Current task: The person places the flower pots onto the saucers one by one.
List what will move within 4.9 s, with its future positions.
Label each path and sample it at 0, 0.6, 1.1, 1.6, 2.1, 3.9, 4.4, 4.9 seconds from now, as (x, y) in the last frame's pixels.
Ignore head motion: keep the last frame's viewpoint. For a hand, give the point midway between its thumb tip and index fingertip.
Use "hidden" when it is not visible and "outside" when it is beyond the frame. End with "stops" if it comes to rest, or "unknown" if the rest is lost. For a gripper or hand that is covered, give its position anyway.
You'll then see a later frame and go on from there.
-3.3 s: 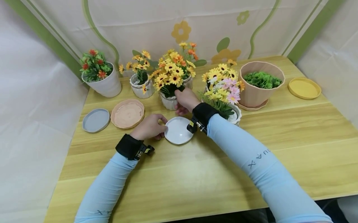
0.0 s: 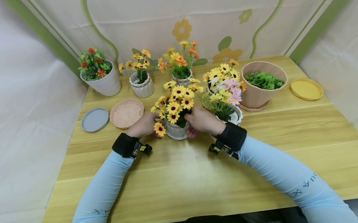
left hand: (163, 127) (161, 125) (162, 126) (164, 129) (163, 126) (166, 127) (156, 123) unknown
right hand: (185, 123) (185, 117) (187, 113) stops

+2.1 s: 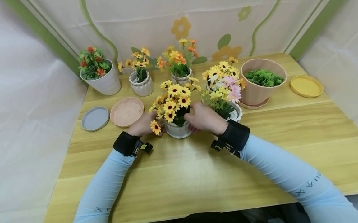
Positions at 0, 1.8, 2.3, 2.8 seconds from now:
left hand: (163, 124) (166, 126) (156, 122) unknown

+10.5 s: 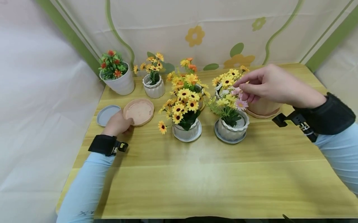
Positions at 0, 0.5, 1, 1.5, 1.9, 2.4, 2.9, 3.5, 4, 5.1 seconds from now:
peach scalloped saucer: (139, 112) (145, 118) (153, 126) stops
white pot with red flowers and green leaves: (118, 76) (118, 76) (118, 76) (118, 76) (118, 76) (118, 76) (118, 75) (115, 74) (132, 95) (148, 113)
left hand: (128, 117) (130, 118) (141, 125) (140, 125) (124, 109) (103, 81) (108, 78) (104, 80) (115, 101) (132, 121)
right hand: (240, 87) (236, 86) (216, 93) (171, 152) (165, 142) (165, 139) (164, 141) (163, 141) (164, 139) (168, 141)

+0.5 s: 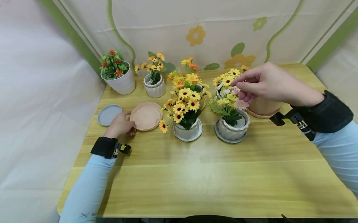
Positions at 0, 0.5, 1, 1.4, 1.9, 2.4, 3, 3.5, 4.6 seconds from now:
peach scalloped saucer: (146, 116) (154, 125) stops
white pot with red flowers and green leaves: (119, 76) (119, 76) (119, 76) (119, 76) (119, 76) (119, 75) (116, 73) (133, 94) (149, 113)
left hand: (131, 117) (142, 124) (141, 124) (125, 108) (104, 80) (109, 77) (105, 79) (116, 100) (133, 120)
right hand: (237, 86) (217, 93) (172, 151) (166, 141) (166, 138) (165, 140) (164, 140) (165, 138) (168, 140)

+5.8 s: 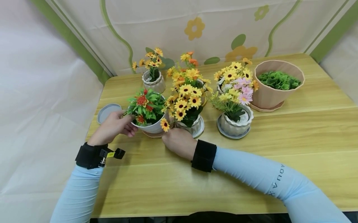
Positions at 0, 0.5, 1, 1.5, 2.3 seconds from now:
small blue-gray saucer: (109, 113) (109, 113) (109, 113) (110, 114) (122, 124)
left hand: (134, 119) (133, 117) (112, 108) (94, 118) (111, 124)
right hand: (169, 139) (170, 139) (175, 142) (188, 130) (198, 53)

